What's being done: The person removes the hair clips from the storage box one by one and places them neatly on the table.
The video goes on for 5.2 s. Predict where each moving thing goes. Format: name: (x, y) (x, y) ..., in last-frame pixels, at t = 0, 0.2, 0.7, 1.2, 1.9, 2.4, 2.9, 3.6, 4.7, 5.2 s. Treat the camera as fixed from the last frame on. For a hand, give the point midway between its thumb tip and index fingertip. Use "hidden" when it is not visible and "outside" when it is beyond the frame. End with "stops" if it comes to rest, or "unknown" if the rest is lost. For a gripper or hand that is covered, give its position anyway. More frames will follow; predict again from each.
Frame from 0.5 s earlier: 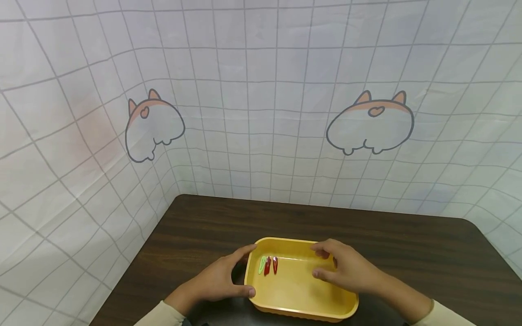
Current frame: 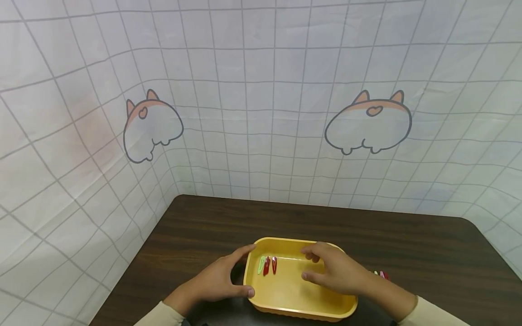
right hand: (299, 260) (295, 260) (287, 262) (280, 263) (274, 264) (273, 261) (273, 261) (272, 263) (272, 264) (274, 267)

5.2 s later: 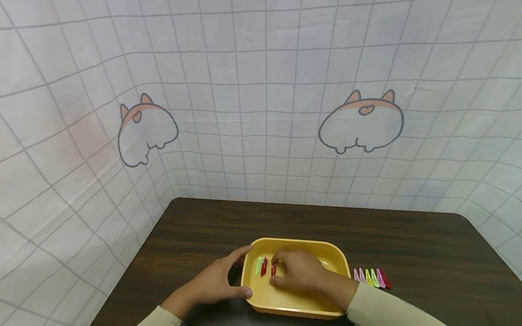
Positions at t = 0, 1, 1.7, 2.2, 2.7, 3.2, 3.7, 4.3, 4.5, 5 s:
red hair clip: (274, 269) (288, 263) (303, 262) (313, 262) (323, 261) (337, 259) (351, 259) (367, 259) (370, 261) (377, 264)
right hand: (271, 268) (285, 263) (298, 261) (309, 262) (318, 260) (331, 256) (345, 256) (359, 256) (363, 258) (369, 261)

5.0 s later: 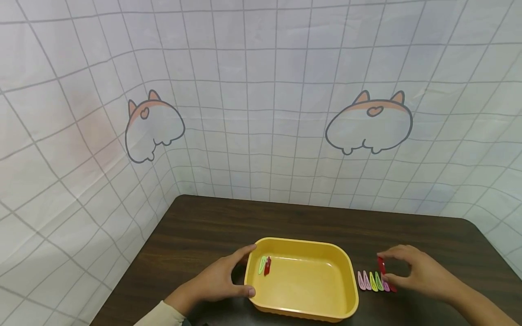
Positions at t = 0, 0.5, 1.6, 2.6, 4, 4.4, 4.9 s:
red hair clip: (382, 265) (390, 271) (393, 281) stops
right hand: (374, 263) (381, 268) (385, 277) (372, 257) (332, 253) (322, 253) (311, 255)

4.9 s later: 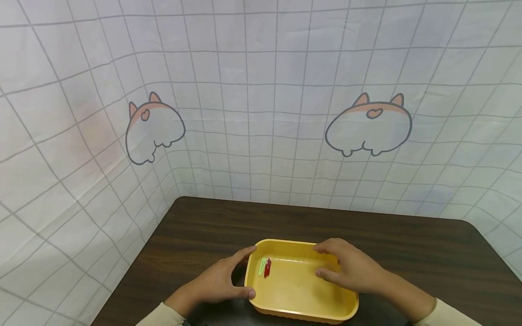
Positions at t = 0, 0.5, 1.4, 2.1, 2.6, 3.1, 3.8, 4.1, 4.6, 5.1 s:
right hand: (311, 256) (300, 258) (281, 261) (272, 262) (267, 265) stops

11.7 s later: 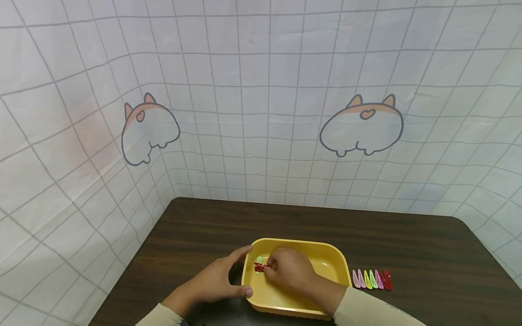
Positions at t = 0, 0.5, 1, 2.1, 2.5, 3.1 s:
red hair clip: (263, 265) (265, 265) (270, 265) (306, 256) (319, 256) (335, 254)
right hand: (266, 265) (270, 264) (275, 265) (310, 257) (323, 256) (337, 256)

